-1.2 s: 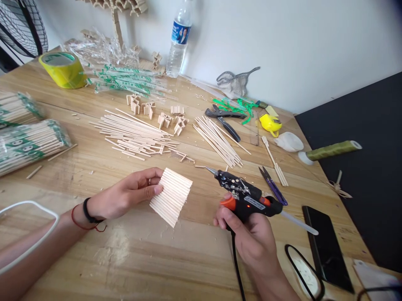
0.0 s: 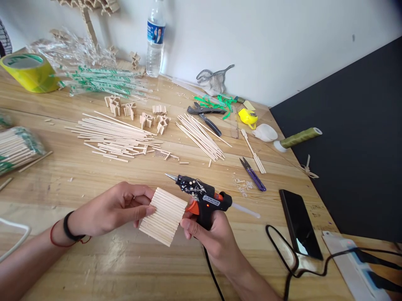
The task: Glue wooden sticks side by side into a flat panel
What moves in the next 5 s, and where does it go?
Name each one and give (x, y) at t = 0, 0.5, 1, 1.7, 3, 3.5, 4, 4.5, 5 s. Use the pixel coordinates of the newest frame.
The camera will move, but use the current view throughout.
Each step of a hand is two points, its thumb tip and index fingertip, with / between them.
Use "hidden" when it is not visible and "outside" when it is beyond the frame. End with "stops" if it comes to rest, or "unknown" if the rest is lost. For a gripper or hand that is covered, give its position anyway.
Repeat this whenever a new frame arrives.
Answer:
flat panel of wooden sticks: (163, 217) (162, 214) (161, 215) (159, 215) (161, 212) (159, 210) (141, 179) (141, 180) (138, 172)
black and orange hot glue gun: (205, 198) (210, 188) (209, 191) (205, 188) (203, 190) (232, 178) (230, 181) (220, 183) (208, 197)
left hand: (158, 208)/(165, 213) (158, 208)/(164, 213) (157, 208)/(163, 214) (157, 207)/(165, 212) (157, 203)/(164, 207) (154, 198)/(159, 206) (136, 164)/(150, 169) (144, 192)/(146, 165) (145, 182)/(146, 156)
right hand: (182, 217)/(187, 220) (186, 206)/(189, 194) (188, 208)/(188, 199) (184, 208)/(185, 205) (181, 209)/(186, 213) (211, 187)/(212, 183) (209, 188)/(207, 187) (208, 190)/(207, 197) (206, 202)/(216, 221)

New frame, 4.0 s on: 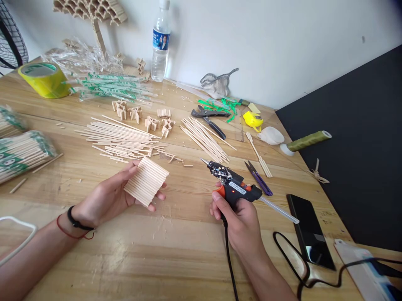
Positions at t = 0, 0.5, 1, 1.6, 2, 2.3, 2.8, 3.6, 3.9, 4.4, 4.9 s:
flat panel of wooden sticks: (146, 181) (146, 182) (143, 174) (145, 178) stops
black and orange hot glue gun: (235, 185) (225, 186) (213, 200) (204, 208) (202, 214) (203, 212) (204, 205) (204, 208) (204, 206) (192, 228) (193, 225)
left hand: (142, 166)/(156, 172) (150, 194)/(152, 167) (150, 184)/(152, 159) (151, 188)/(154, 165) (151, 188)/(154, 167) (151, 188)/(155, 167) (151, 188)/(156, 168) stops
right hand: (214, 191)/(212, 191) (213, 194)/(211, 200) (211, 205)/(221, 225) (206, 209)/(216, 232) (205, 213)/(216, 235) (205, 211)/(216, 234) (205, 209)/(217, 234) (203, 211)/(218, 234) (204, 209)/(219, 233) (192, 233)/(196, 245) (193, 227)/(205, 244)

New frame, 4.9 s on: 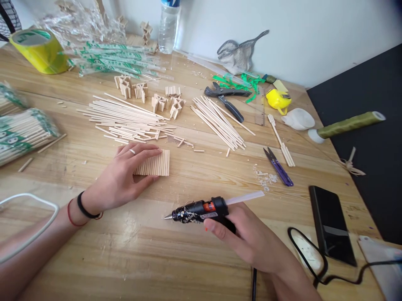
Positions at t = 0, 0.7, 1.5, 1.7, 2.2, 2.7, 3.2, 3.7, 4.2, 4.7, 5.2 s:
black and orange hot glue gun: (202, 212) (213, 188) (200, 209) (206, 199) (205, 198) (204, 199) stops
right hand: (203, 213)/(214, 231) (211, 194)/(222, 218) (202, 208)/(216, 228) (205, 204)/(214, 224) (205, 203)/(219, 226) (203, 204)/(214, 225) (203, 204)/(215, 225) (203, 204)/(215, 226) (202, 204)/(213, 224) (201, 205)/(210, 225) (202, 203)/(215, 226)

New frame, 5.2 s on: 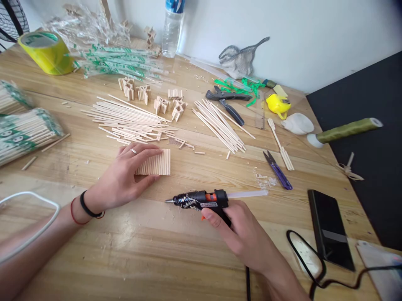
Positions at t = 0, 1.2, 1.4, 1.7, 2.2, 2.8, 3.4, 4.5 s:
black and orange hot glue gun: (202, 201) (206, 201) (205, 201) (207, 193) (209, 188) (230, 169) (227, 174) (219, 209)
left hand: (160, 172)/(164, 153) (160, 173)/(165, 153) (160, 173)/(165, 153) (161, 173)/(165, 153) (159, 173)/(165, 154) (160, 173)/(164, 152) (156, 167)/(158, 144) (159, 168)/(158, 144)
right hand: (203, 204)/(215, 227) (205, 204)/(217, 227) (205, 205)/(217, 229) (206, 199)/(215, 217) (209, 199)/(214, 204) (234, 181)/(243, 182) (236, 193)/(231, 178) (223, 208)/(229, 215)

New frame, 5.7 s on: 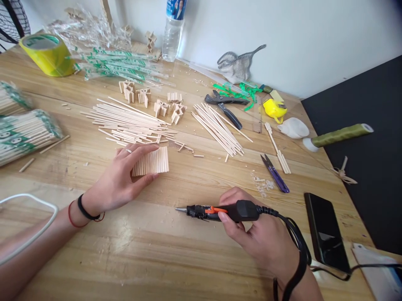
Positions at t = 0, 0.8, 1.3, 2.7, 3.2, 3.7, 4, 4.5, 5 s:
black and orange hot glue gun: (215, 213) (217, 209) (217, 207) (211, 217) (211, 224) (210, 225) (210, 223) stops
right hand: (219, 205)/(224, 213) (221, 205)/(226, 211) (220, 204)/(226, 213) (217, 213)/(224, 224) (217, 214)/(226, 226) (216, 217)/(222, 227) stops

